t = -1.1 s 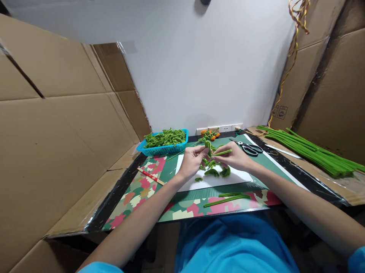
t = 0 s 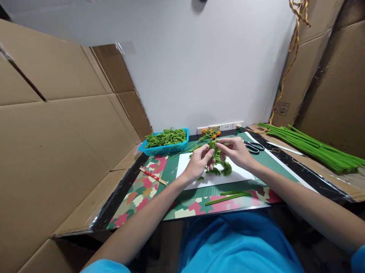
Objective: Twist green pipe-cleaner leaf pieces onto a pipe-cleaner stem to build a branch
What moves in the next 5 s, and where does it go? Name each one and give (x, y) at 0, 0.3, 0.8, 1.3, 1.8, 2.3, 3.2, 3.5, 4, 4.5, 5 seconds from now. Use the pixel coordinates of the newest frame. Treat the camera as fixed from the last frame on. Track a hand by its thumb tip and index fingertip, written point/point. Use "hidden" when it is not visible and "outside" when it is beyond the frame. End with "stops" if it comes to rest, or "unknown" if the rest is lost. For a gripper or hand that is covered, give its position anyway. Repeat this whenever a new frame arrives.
right hand: (214, 145)/(212, 147) (214, 148)/(213, 155) (212, 150)/(213, 153) (212, 152)/(212, 151) (213, 150)/(210, 144) (215, 148)/(212, 150) (212, 153)/(213, 152) (213, 153)/(217, 154) (215, 152)/(213, 151) (214, 154)/(216, 152) (216, 152)/(214, 152)

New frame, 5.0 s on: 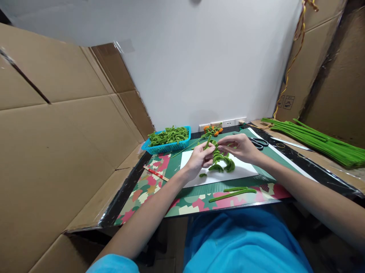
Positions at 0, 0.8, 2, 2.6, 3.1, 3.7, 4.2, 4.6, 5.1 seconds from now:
green pipe cleaner leaf piece: (211, 144) (214, 147) (216, 149) (214, 150) (213, 152) (212, 150) (210, 148) stops
left hand: (218, 146)/(212, 150) (220, 150)/(214, 155) (224, 156)/(220, 154) (220, 148)/(217, 150) (222, 150)/(218, 152) (221, 149)/(217, 150) (219, 147)/(215, 149) stops
right hand: (218, 148)/(216, 148) (219, 150)/(223, 157) (223, 145)/(214, 145) (221, 148)/(220, 150) (218, 147)/(228, 158) (217, 143)/(222, 153) (216, 145)/(221, 153) (216, 148)/(219, 153) (219, 148)/(216, 144)

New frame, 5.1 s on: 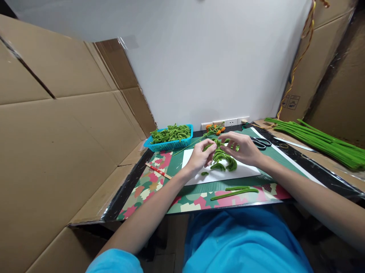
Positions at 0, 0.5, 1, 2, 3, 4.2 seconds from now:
right hand: (222, 147)/(218, 142) (224, 148)/(219, 146) (223, 149)/(223, 153) (218, 140)/(227, 150) (221, 143)/(224, 150) (220, 145)/(226, 152)

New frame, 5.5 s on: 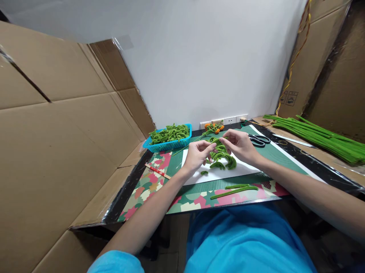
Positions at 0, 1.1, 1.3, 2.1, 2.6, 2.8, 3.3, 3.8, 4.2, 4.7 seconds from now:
green pipe cleaner leaf piece: (215, 143) (217, 146) (216, 146) (216, 144) (213, 148) (212, 148) (211, 148) (214, 153) stops
left hand: (219, 144)/(215, 149) (224, 148)/(220, 157) (224, 148)/(220, 156) (219, 148)/(214, 151) (223, 148)/(216, 149) (222, 147)/(217, 148) (221, 148)/(219, 148) (220, 146)/(217, 150) (222, 146)/(218, 149) (220, 145)/(214, 148)
right hand: (219, 141)/(224, 144) (220, 144)/(215, 144) (219, 144)/(214, 140) (221, 142)/(216, 142) (220, 145)/(217, 148) (220, 145)/(215, 145) (221, 146)/(217, 145) (224, 146)/(219, 147) (226, 146)/(219, 150) (223, 141)/(222, 143)

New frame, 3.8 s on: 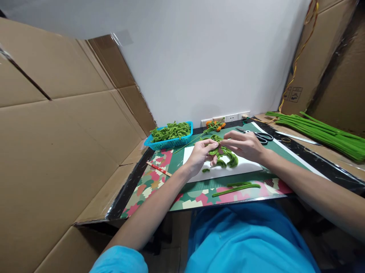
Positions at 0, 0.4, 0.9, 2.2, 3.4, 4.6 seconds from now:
right hand: (225, 143)/(221, 145) (228, 143)/(220, 147) (225, 138)/(224, 141) (220, 145)/(220, 147) (220, 143)/(224, 149) (218, 142)/(226, 151)

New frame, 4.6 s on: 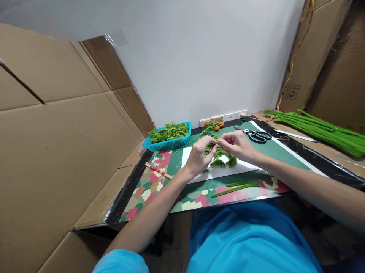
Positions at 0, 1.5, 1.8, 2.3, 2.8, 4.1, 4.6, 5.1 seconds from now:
green pipe cleaner leaf piece: (212, 148) (218, 142) (219, 140) (217, 142) (217, 145) (202, 165) (206, 166) (206, 166)
left hand: (218, 145)/(219, 147) (221, 146)/(216, 149) (222, 145)/(217, 150) (222, 147)/(217, 152) (223, 149)/(215, 152) (198, 166)/(199, 166) (206, 172)/(207, 163) (207, 167)/(208, 168)
right hand: (217, 143)/(224, 151) (218, 142)/(221, 151) (223, 140)/(211, 135) (222, 142)/(210, 140) (221, 143)/(211, 143) (220, 142)/(216, 142) (221, 143)/(221, 149) (223, 141)/(223, 147)

